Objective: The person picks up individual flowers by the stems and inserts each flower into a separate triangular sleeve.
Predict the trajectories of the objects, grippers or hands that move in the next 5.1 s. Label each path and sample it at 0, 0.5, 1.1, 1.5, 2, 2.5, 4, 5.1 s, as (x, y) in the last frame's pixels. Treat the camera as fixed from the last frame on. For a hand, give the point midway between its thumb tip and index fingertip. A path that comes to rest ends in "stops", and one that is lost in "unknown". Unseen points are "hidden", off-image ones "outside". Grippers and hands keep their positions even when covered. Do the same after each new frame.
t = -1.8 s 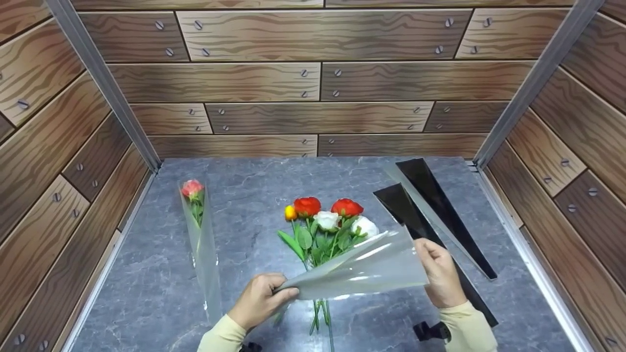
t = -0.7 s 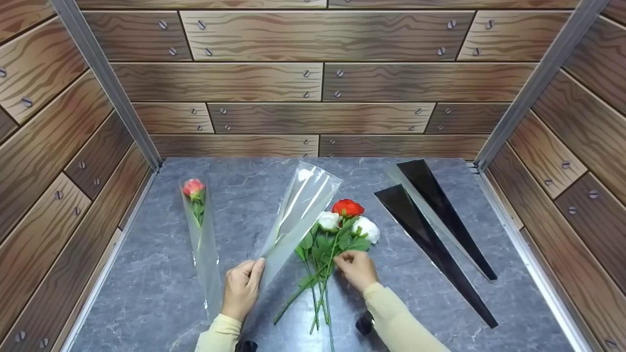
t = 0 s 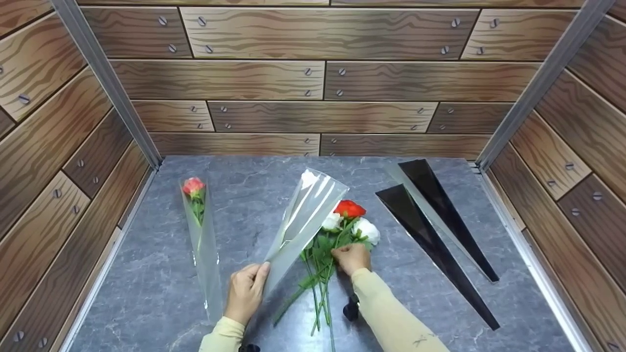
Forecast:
clear plastic sleeve: (292, 233) (296, 236) (308, 243) (322, 256) (327, 255) (323, 236) (334, 250) (339, 256)
red rose: (333, 254) (346, 261) (370, 255) (404, 236) (453, 219) (476, 209) (430, 218) (391, 234)
left hand: (273, 277) (277, 280) (286, 287) (291, 298) (292, 294) (290, 268) (299, 269) (309, 276)
right hand: (342, 253) (356, 252) (378, 247) (409, 236) (450, 217) (480, 211) (445, 221) (410, 234)

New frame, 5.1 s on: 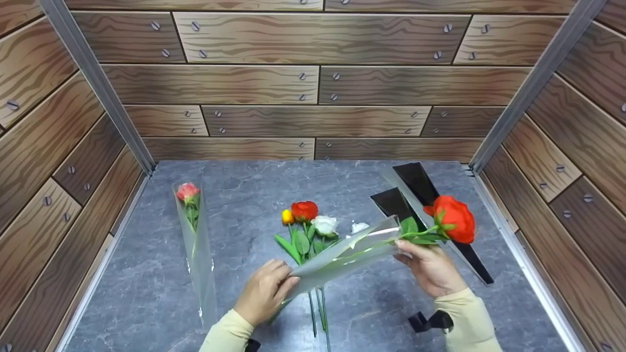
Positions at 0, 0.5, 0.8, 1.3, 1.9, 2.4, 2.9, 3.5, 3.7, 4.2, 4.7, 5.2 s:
clear plastic sleeve: (335, 261) (337, 263) (336, 263) (332, 254) (341, 262) (341, 261) (338, 260) (340, 261) (339, 259) (345, 267) (357, 261) (361, 262)
red rose: (386, 242) (382, 244) (380, 244) (364, 236) (371, 245) (354, 251) (347, 254) (345, 259) (344, 258) (350, 266) (364, 263) (371, 261)
left hand: (305, 282) (310, 290) (312, 289) (306, 286) (314, 289) (319, 287) (318, 285) (322, 282) (324, 281) (323, 291) (319, 298) (316, 311)
right hand: (405, 239) (401, 242) (401, 240) (445, 213) (459, 208) (439, 214) (427, 220) (417, 223) (425, 218) (416, 221) (432, 217) (445, 215)

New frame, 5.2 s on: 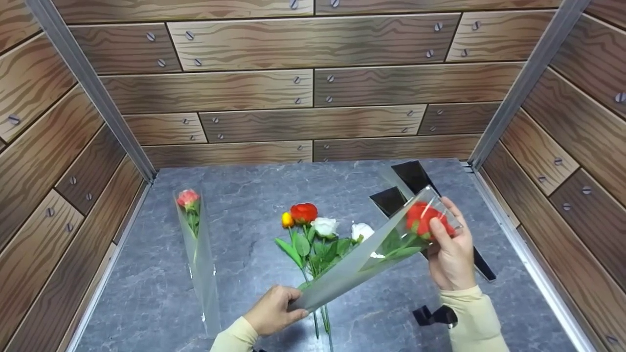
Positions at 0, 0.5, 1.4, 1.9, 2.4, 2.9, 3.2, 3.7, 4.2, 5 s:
clear plastic sleeve: (359, 262) (301, 223) (221, 241) (215, 245) (213, 248) stops
red rose: (369, 260) (306, 215) (221, 229) (216, 235) stops
black plastic sleeve: (390, 200) (390, 200) (390, 200) (390, 200) (390, 200) (390, 200) (390, 200) (390, 200) (426, 242) (422, 245)
left hand: (317, 312) (293, 285) (239, 279) (225, 276) (226, 280) (232, 279) (265, 279) (297, 298) (300, 296) (313, 299)
right hand: (442, 212) (435, 222) (424, 239) (420, 240) (421, 241) (421, 243) (413, 248) (421, 262) (459, 276) (449, 282)

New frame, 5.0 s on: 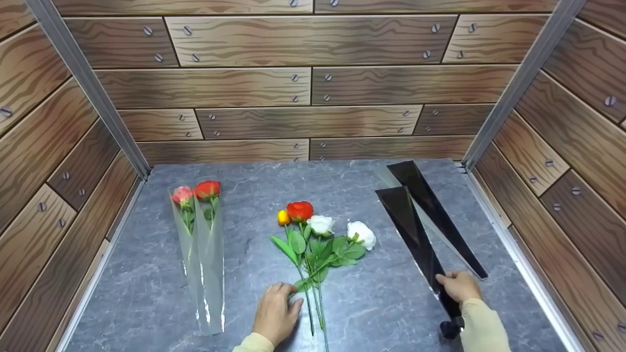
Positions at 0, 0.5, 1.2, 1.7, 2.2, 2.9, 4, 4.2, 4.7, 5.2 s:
black plastic sleeve: (418, 242) (392, 252) (350, 274) (334, 291) (339, 274) (331, 272) (327, 275) (327, 275) (330, 275) (306, 283)
left hand: (309, 296) (332, 297) (344, 298) (326, 311) (285, 302) (263, 290) (254, 291) (254, 291) (253, 287) (306, 287)
right hand: (442, 280) (400, 272) (368, 268) (390, 258) (416, 258) (422, 259) (418, 264) (420, 264) (427, 261) (404, 264)

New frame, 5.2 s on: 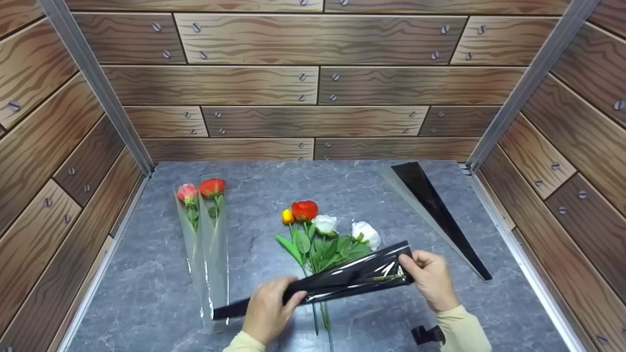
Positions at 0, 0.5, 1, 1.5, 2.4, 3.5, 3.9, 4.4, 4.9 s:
black plastic sleeve: (330, 283) (329, 286) (320, 286) (310, 275) (298, 250) (299, 255) (302, 257) (308, 262) (317, 276)
white rose: (330, 264) (330, 264) (330, 264) (330, 264) (329, 268) (333, 265) (353, 263) (378, 252) (422, 238)
left hand: (312, 287) (305, 295) (294, 290) (282, 283) (271, 276) (273, 280) (276, 281) (281, 285) (288, 288)
right hand: (410, 265) (404, 268) (398, 264) (393, 251) (344, 268) (343, 267) (363, 258) (387, 251) (425, 235)

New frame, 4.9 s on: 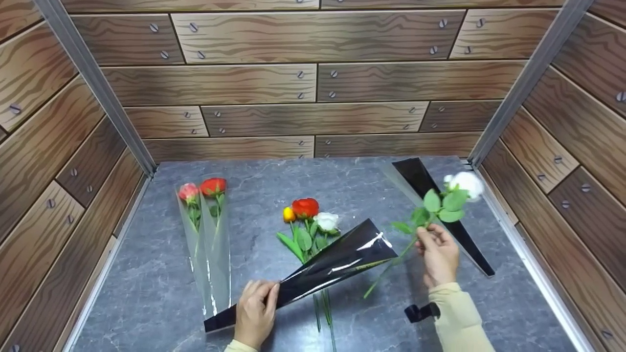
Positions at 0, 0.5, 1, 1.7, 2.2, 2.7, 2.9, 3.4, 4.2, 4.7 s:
white rose: (421, 233) (459, 216) (476, 211) (475, 212) (437, 216) (398, 230) (391, 232) (380, 242) stops
left hand: (289, 285) (286, 285) (284, 284) (284, 284) (288, 281) (289, 280) (288, 279) (299, 282) (315, 295) (317, 297)
right hand: (426, 230) (459, 220) (474, 214) (471, 218) (435, 222) (405, 234) (401, 236) (393, 243) stops

